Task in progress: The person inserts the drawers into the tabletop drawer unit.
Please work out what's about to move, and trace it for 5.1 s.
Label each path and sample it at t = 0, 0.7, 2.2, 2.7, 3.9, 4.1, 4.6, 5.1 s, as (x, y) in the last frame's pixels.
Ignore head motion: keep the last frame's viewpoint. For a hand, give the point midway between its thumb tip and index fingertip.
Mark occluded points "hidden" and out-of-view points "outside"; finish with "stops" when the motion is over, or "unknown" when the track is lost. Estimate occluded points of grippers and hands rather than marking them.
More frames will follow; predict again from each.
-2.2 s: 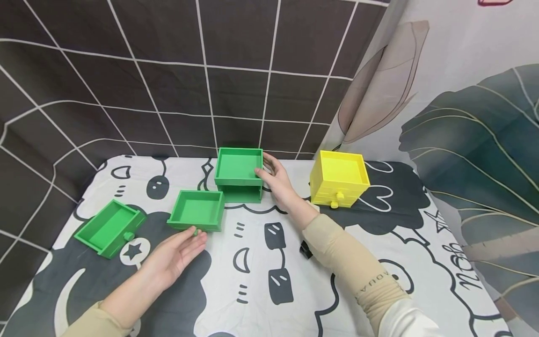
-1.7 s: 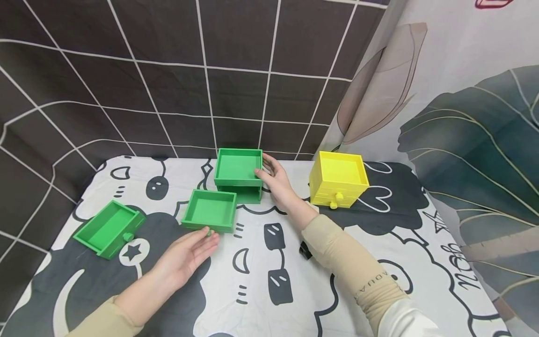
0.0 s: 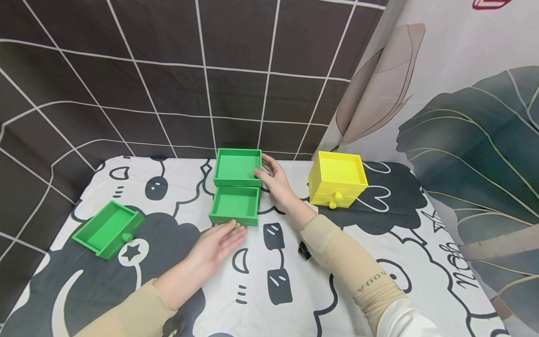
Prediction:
green plastic drawer with knob: (234, 206) (236, 203) (237, 197) (238, 191) stops
left hand: (240, 224) (242, 221) (244, 208) (245, 195) (244, 192) (243, 196) (235, 208) (216, 225)

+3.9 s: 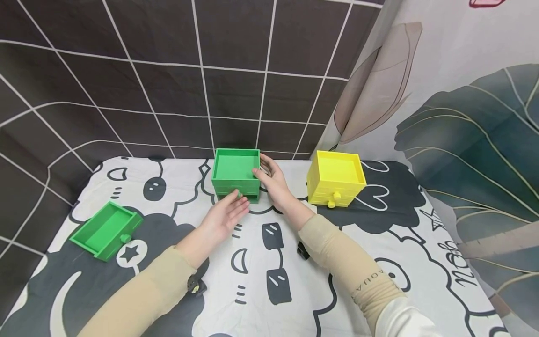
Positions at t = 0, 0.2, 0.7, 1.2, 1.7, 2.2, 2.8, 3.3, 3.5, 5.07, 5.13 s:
left hand: (242, 192) (242, 196) (234, 208) (215, 225) (191, 235) (171, 235) (150, 237) (137, 235) (133, 234) (125, 232) (124, 232)

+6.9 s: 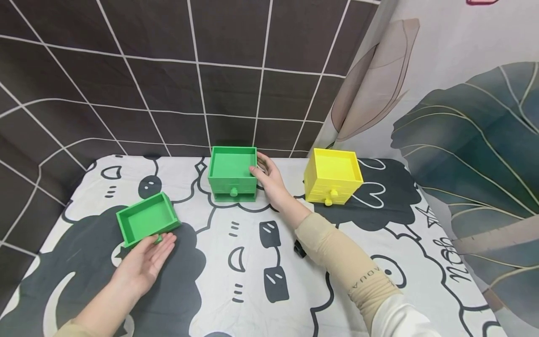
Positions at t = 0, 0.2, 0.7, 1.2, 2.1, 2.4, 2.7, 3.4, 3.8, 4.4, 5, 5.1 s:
green plastic drawer with knob: (148, 220) (157, 220) (180, 219) (204, 218) (228, 214) (230, 212) (232, 211) (232, 208) (233, 206) (234, 202) stops
left hand: (163, 235) (170, 235) (192, 236) (213, 238) (234, 233) (237, 232) (238, 231) (240, 225) (240, 219) (242, 212) (240, 204) (240, 203)

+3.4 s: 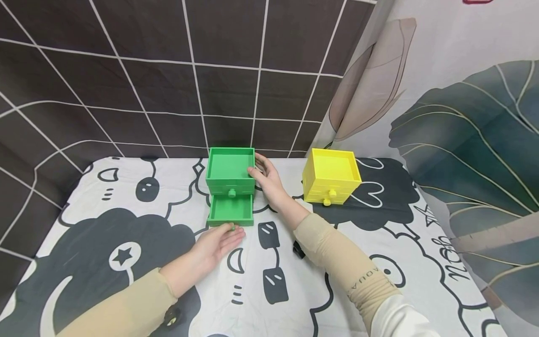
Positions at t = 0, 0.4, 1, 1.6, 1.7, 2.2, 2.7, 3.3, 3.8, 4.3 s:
green plastic drawer with knob: (231, 210) (231, 208) (232, 204) (232, 200) stops
left hand: (238, 226) (239, 221) (240, 214) (239, 205) (239, 204) (239, 201) (238, 201) (239, 201) (230, 207) (214, 212)

